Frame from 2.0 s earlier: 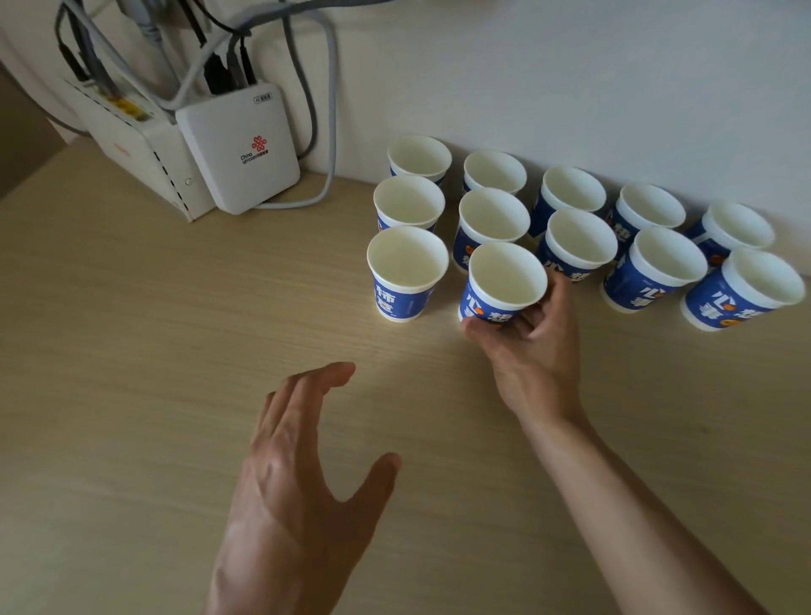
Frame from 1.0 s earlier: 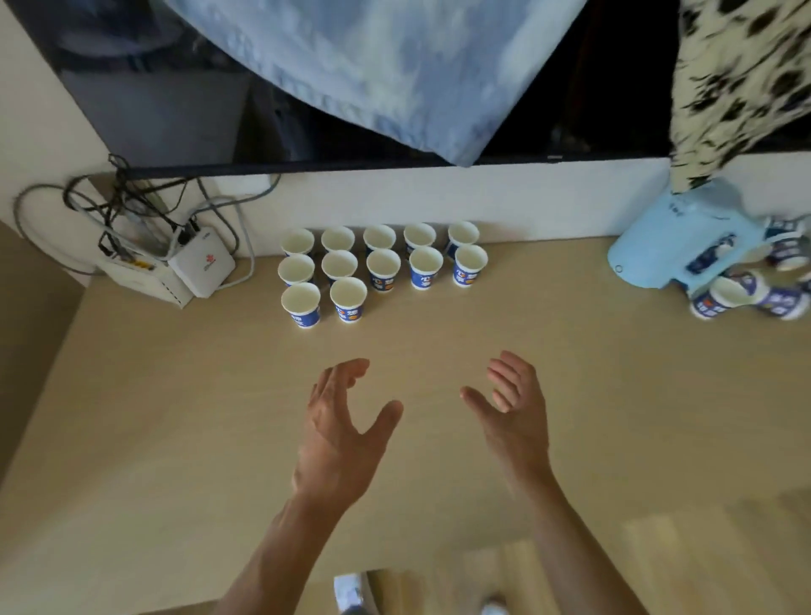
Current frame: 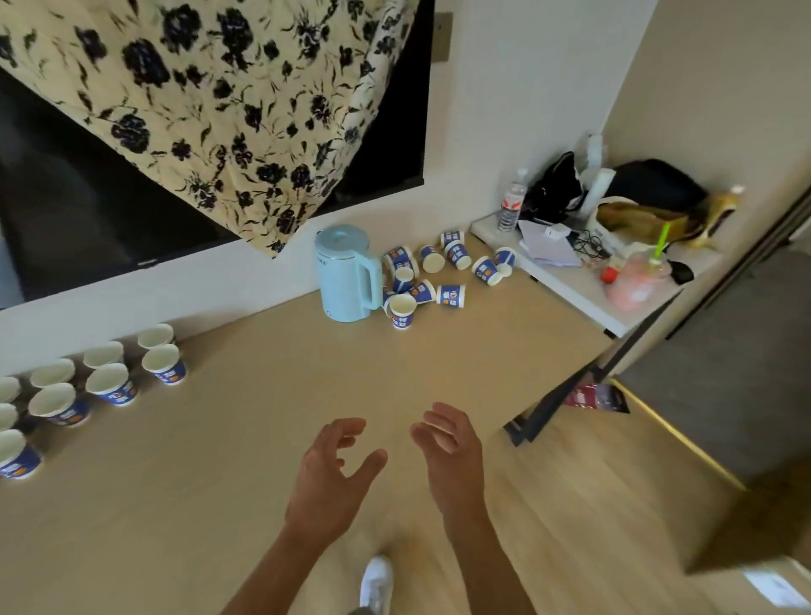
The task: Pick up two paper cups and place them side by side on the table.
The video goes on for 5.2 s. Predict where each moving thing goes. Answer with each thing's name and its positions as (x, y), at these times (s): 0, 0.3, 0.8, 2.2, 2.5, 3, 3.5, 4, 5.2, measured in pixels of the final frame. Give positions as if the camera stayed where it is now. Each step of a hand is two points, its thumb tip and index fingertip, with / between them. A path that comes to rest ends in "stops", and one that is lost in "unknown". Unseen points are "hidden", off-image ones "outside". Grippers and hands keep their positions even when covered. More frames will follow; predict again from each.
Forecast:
blue and white paper cup: (402, 312) (402, 312) (402, 312) (430, 316) (425, 318) (423, 320) (425, 328) (411, 347) (235, 522)
blue and white paper cup: (451, 295) (451, 295) (451, 295) (451, 295) (452, 299) (454, 304) (455, 297) (446, 300) (298, 464)
left hand: (382, 453)/(368, 425) (425, 374)/(412, 357) (433, 308)/(419, 301) (464, 296)/(433, 287) (462, 295)/(436, 289) (460, 298)/(439, 290) (463, 302)/(434, 300) (451, 318)/(424, 321) (278, 515)/(223, 522)
right hand: (410, 429)/(427, 410) (463, 377)/(474, 363) (446, 311)/(457, 300) (449, 293)/(431, 265) (442, 267)/(435, 257) (460, 313)/(454, 293) (452, 300)/(445, 287) (443, 297)/(443, 300) (308, 479)/(283, 449)

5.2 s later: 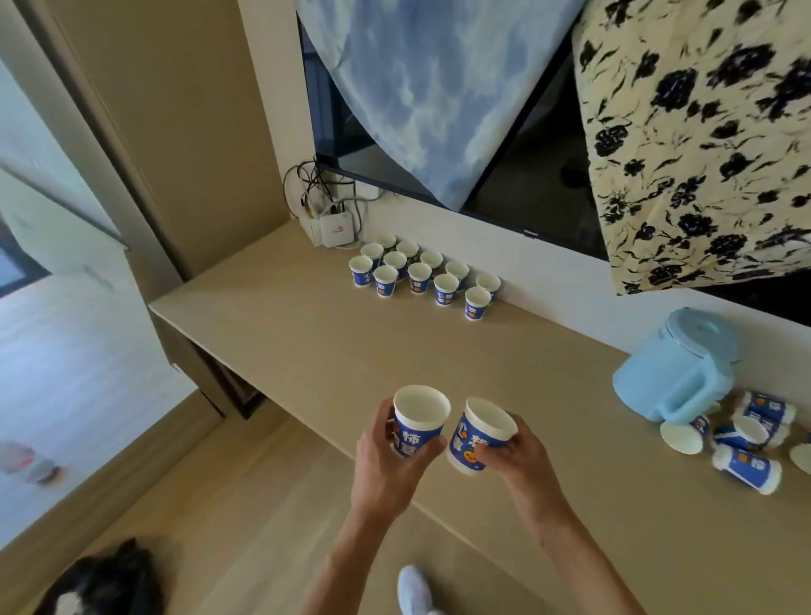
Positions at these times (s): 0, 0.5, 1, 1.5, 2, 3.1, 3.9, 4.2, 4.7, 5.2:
blue and white paper cup: (418, 420) (338, 308) (336, 281) (352, 282) (360, 295) (396, 303) (435, 304) stops
blue and white paper cup: (480, 436) (400, 323) (386, 301) (400, 302) (407, 293) stops
left hand: (440, 445)/(418, 408) (355, 329)/(339, 304) (342, 302)/(337, 278) (356, 302)/(355, 281) (365, 314)/(365, 293) (394, 318)/(404, 302) (381, 317)/(386, 302) (382, 317)/(385, 304) (377, 323)/(382, 309) (407, 316)/(417, 294)
right hand: (474, 452)/(481, 418) (393, 334)/(408, 322) (373, 309)/(398, 302) (388, 311)/(408, 301) (398, 302)/(415, 294) (389, 319)/(408, 304) (425, 316)/(442, 305) (424, 314)/(444, 305) (420, 327)/(446, 320) (438, 322)/(468, 318)

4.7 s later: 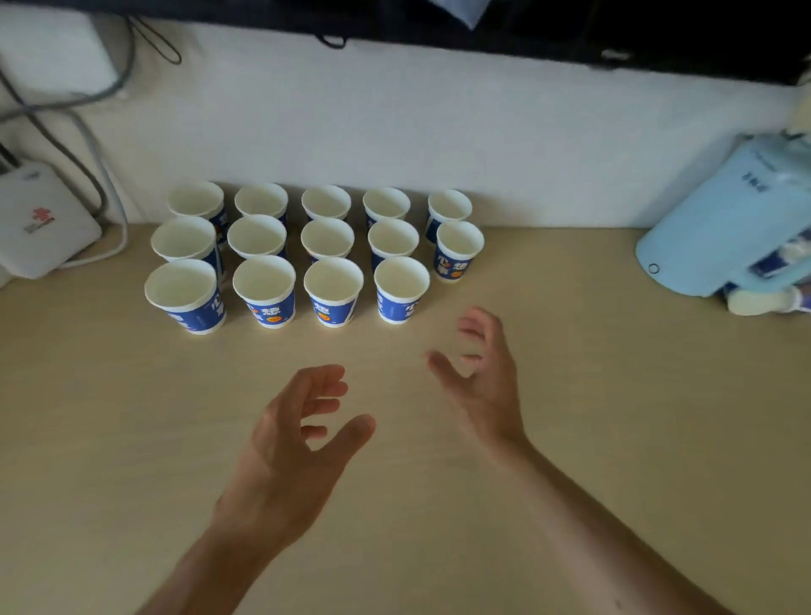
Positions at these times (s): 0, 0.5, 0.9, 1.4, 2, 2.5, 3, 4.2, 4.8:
blue and white paper cup: hidden outside outside outside outside outside (810, 297) outside outside
blue and white paper cup: (758, 301) (758, 301) (758, 301) (758, 301) (758, 301) (758, 301) (758, 301) (758, 301) (771, 322)
left hand: (364, 421)/(347, 377) (688, 457)/(682, 359) outside outside outside outside outside outside outside
right hand: (428, 355)/(465, 313) (774, 410)/outside outside outside outside outside outside outside (792, 336)/(759, 305)

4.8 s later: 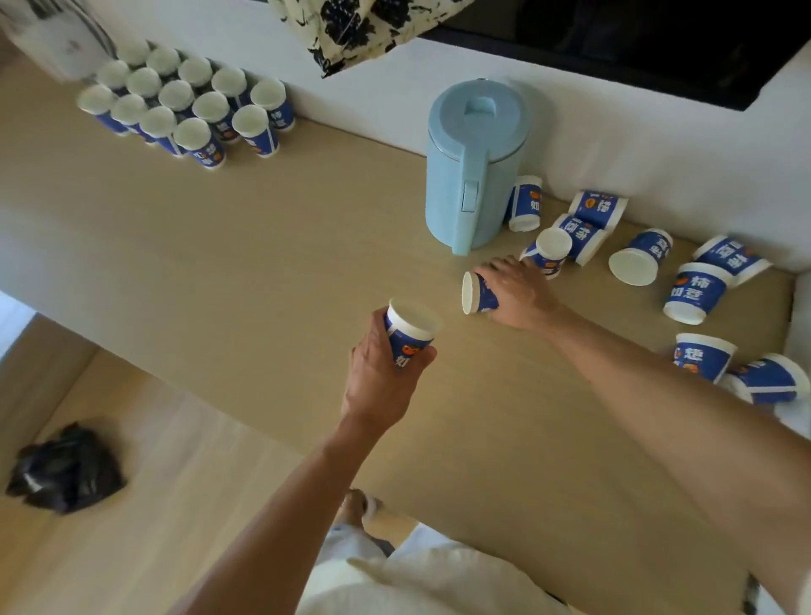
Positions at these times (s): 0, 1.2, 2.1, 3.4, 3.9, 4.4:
blue and white paper cup: (409, 332) outside outside (81, 154) (87, 151) (48, 138)
blue and white paper cup: (483, 292) (133, 267) (101, 224) (239, 161) stops
left hand: (430, 348)/(400, 316) outside outside (100, 189)/(111, 162) (114, 190)/(113, 152) (81, 169)/(78, 142)
right hand: (487, 309)/(480, 271) (93, 307)/(129, 249) (58, 239)/(110, 216) (224, 176)/(241, 151) (221, 172)/(245, 145) (150, 200)/(159, 172)

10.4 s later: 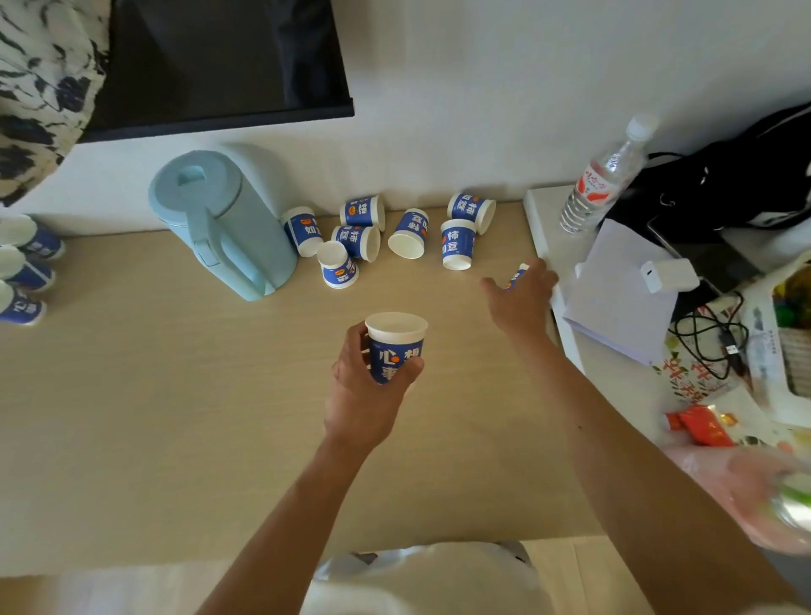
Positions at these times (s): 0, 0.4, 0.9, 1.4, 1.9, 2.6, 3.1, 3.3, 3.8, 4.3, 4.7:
blue and white paper cup: (395, 346) (378, 352) (366, 360) (217, 407) outside outside outside outside outside outside outside
blue and white paper cup: (523, 278) (502, 286) (491, 308) (363, 328) (97, 434) outside outside outside outside outside outside
left hand: (416, 360)/(383, 330) (400, 365)/(365, 334) (389, 380)/(349, 344) (253, 425)/(200, 399) outside outside outside outside outside outside outside
right hand: (483, 280)/(525, 265) (487, 294)/(509, 282) (477, 322)/(508, 283) (337, 359)/(343, 320) (9, 525)/(26, 443) outside outside outside outside outside outside

